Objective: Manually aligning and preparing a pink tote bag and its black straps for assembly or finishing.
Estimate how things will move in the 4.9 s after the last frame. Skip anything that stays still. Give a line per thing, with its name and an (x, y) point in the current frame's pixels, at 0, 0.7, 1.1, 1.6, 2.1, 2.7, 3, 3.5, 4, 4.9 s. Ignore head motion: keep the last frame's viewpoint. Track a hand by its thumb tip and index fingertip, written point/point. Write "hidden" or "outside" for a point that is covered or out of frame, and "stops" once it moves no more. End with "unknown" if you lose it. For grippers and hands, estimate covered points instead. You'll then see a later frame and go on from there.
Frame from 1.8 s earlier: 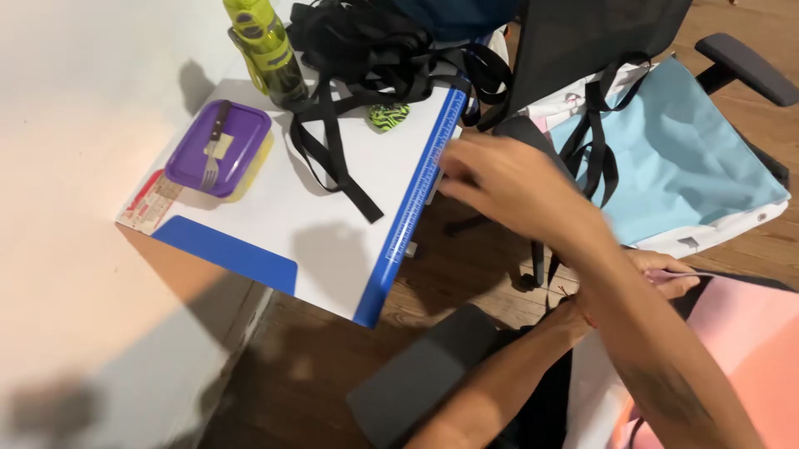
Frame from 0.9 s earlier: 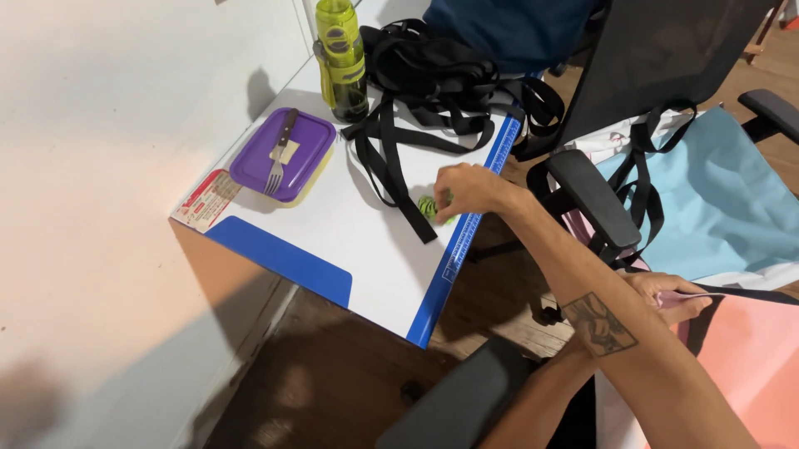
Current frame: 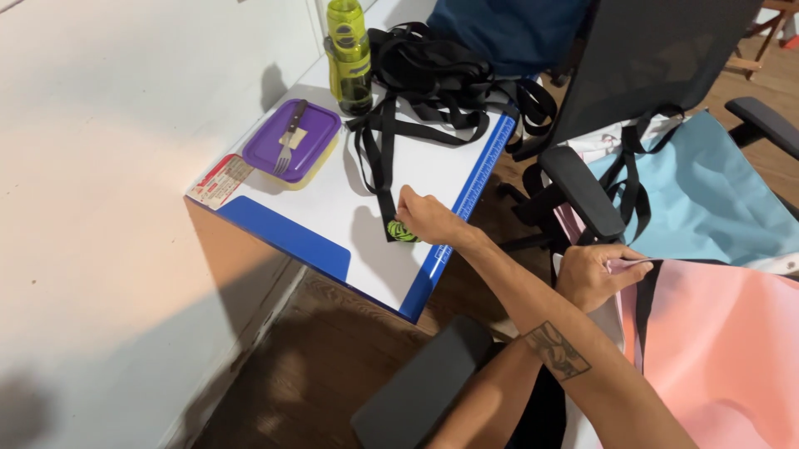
pink tote bag: (712, 355) (723, 412) outside outside outside outside outside outside outside outside
black webbing strap: (644, 312) (627, 379) (660, 358) (672, 358) (668, 369) (655, 422) (654, 428) (649, 430) (654, 425) (649, 405)
green zebra-print pincushion: (401, 231) (366, 225) stops
left hand: (651, 267)/(644, 261) (639, 296)/(638, 285) (672, 309)/(677, 294) (683, 319)/(688, 302) (682, 328)/(688, 317) (668, 348)/(670, 338) (667, 350)/(671, 348) (669, 358)/(676, 356) (673, 366)/(680, 364) (661, 354)/(663, 356)
right hand: (400, 213)/(405, 213) (694, 334)/(707, 328) (690, 330)/(710, 330) (697, 337)/(716, 344) (695, 341)/(716, 346) (700, 362)/(701, 351) (695, 370)/(698, 363) (684, 376)/(688, 369) (689, 380)/(705, 380) (668, 365)/(691, 363)

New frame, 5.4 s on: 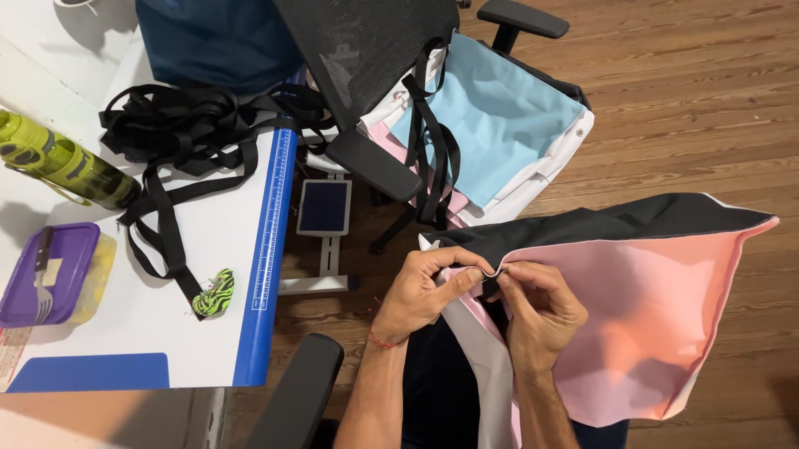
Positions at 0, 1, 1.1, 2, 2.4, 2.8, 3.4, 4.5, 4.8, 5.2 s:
pink tote bag: (599, 312) (554, 289) (542, 285) (487, 286) (483, 286) (541, 282) (528, 277) (535, 295) (524, 306) (555, 303)
black webbing strap: (497, 318) (466, 288) (453, 286) (470, 332) (471, 331) (507, 348) (498, 328) (520, 351) (514, 363) (554, 349)
left hand: (480, 275)/(489, 271) (449, 225)/(439, 218) (434, 228)/(424, 223) (398, 246)/(391, 247) (389, 245)/(382, 246) (402, 262)/(400, 267) (422, 246)/(415, 251) (439, 284)/(413, 273) (437, 269)/(417, 279) (464, 253)/(437, 271)
right hand: (505, 276)/(513, 270) (463, 288)/(478, 273) (457, 296)/(471, 285) (540, 389)/(559, 401) (544, 379)/(569, 371) (596, 393)/(622, 380) (583, 382)/(614, 414) (596, 371)/(634, 379) (587, 383)/(610, 402) (650, 347)/(651, 347)

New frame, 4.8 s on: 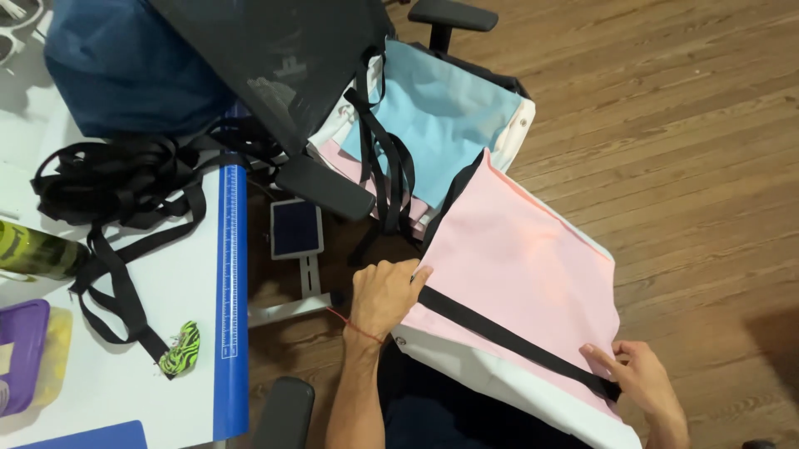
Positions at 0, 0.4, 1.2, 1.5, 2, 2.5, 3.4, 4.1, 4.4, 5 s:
pink tote bag: (518, 287) (548, 283) (439, 92) (445, 96) (437, 98) (443, 93) (444, 82) (444, 94) stops
black webbing strap: (514, 343) (552, 329) (443, 149) (443, 149) (441, 159) (439, 155) (442, 142) (451, 153) (450, 154) (462, 151)
left hand: (431, 266)/(412, 277) (456, 251)/(432, 270) (358, 131)/(350, 139) (370, 148)/(352, 133) (474, 171)/(451, 132) (463, 166)/(450, 134) (360, 129)/(344, 117) (356, 139)/(353, 139) (356, 137)/(353, 131) (353, 131)/(349, 131)
right hand: (585, 351)/(608, 366) (641, 313)/(642, 313) (504, 120)/(515, 124) (515, 151)/(519, 151) (511, 157)/(507, 160) (519, 149)/(519, 155) (511, 121)/(518, 109) (358, 131)/(359, 130) (362, 130)/(365, 131) (388, 136)/(389, 137)

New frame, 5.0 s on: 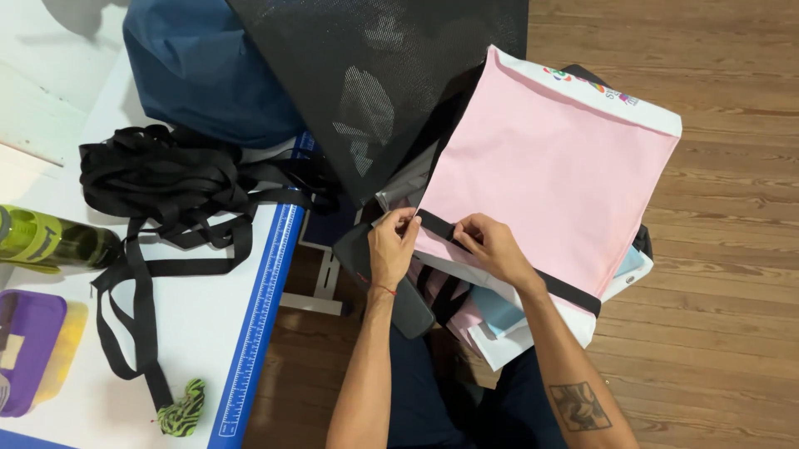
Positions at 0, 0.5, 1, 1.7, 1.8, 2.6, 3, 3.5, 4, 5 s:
black webbing strap: (537, 277) (533, 279) (533, 272) (512, 265) stops
right hand: (457, 234)/(457, 233) (454, 228)/(455, 226) (456, 222)/(457, 218) (439, 215)/(441, 211) (439, 214)/(442, 211) (435, 223)/(436, 217) (431, 223)/(432, 217) (428, 223)/(430, 216) (427, 221)/(428, 215) (429, 204)/(429, 201)

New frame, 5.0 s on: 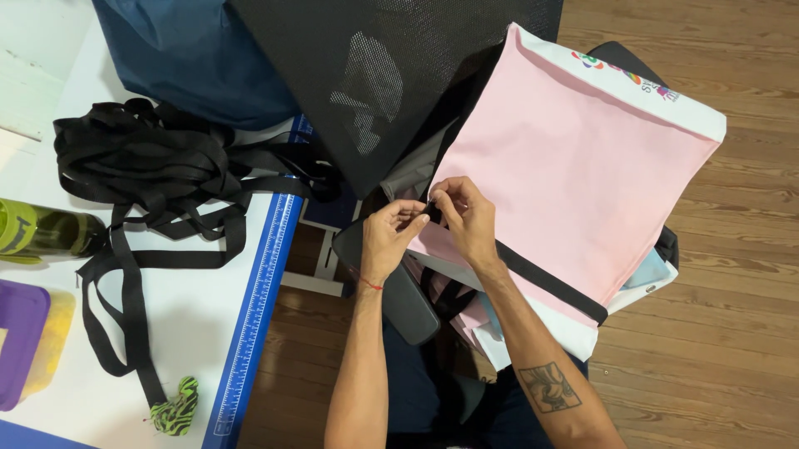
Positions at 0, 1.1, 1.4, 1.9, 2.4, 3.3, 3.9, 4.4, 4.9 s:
pink tote bag: (568, 190) (570, 189) (569, 189) (568, 189) (566, 192) (559, 193) (554, 195) (544, 194) (541, 193)
black webbing strap: (518, 264) (523, 266) (523, 266) (526, 270) (526, 270) (520, 269) (501, 243) (506, 257) (496, 248)
left hand: (428, 217)/(425, 207) (426, 221)/(425, 209) (424, 220)/(427, 211) (425, 221)/(428, 212) (423, 223)/(426, 213) (421, 222)/(415, 214) (415, 211)/(412, 211) (404, 207)/(401, 204) (402, 206)/(400, 204)
right hand: (438, 192)/(438, 189) (437, 214)/(437, 194) (437, 213)/(437, 195) (438, 214)/(437, 197) (438, 215)/(436, 204) (438, 217)/(432, 202) (508, 259)/(526, 261) (610, 292)/(622, 298) (584, 267)/(608, 275)

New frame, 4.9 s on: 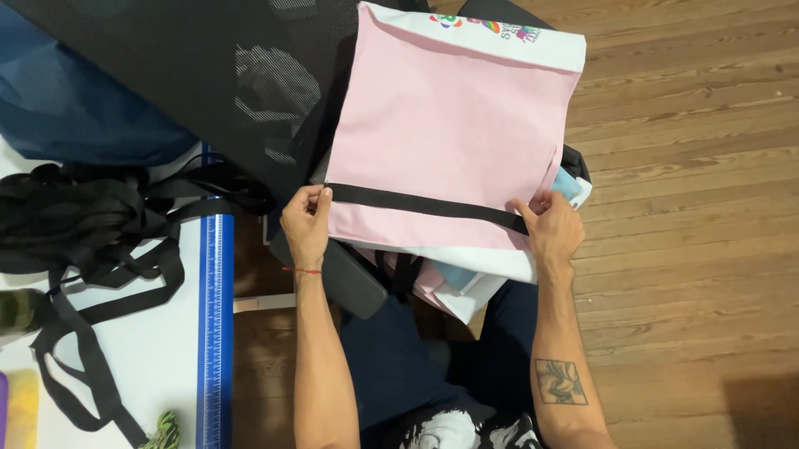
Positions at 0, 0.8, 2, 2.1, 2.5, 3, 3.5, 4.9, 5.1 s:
black webbing strap: (427, 206) (425, 198) (432, 221) (436, 217) (438, 213) (438, 215) (440, 213) (409, 197) (401, 195)
left hand: (328, 188)/(326, 188) (326, 187)/(323, 188) (325, 191)/(323, 191) (326, 190)/(323, 191) (326, 190)/(324, 191) (326, 187)/(324, 188) (327, 190)/(327, 189) (548, 233)/(556, 215) (540, 229)/(548, 211)
right hand: (512, 202)/(535, 204) (496, 196)/(516, 203) (533, 254)/(534, 232) (540, 241)/(539, 231) (539, 239)/(532, 225) (542, 240)/(542, 218) (554, 231)/(550, 223) (554, 225)/(584, 218) (551, 230)/(583, 223)

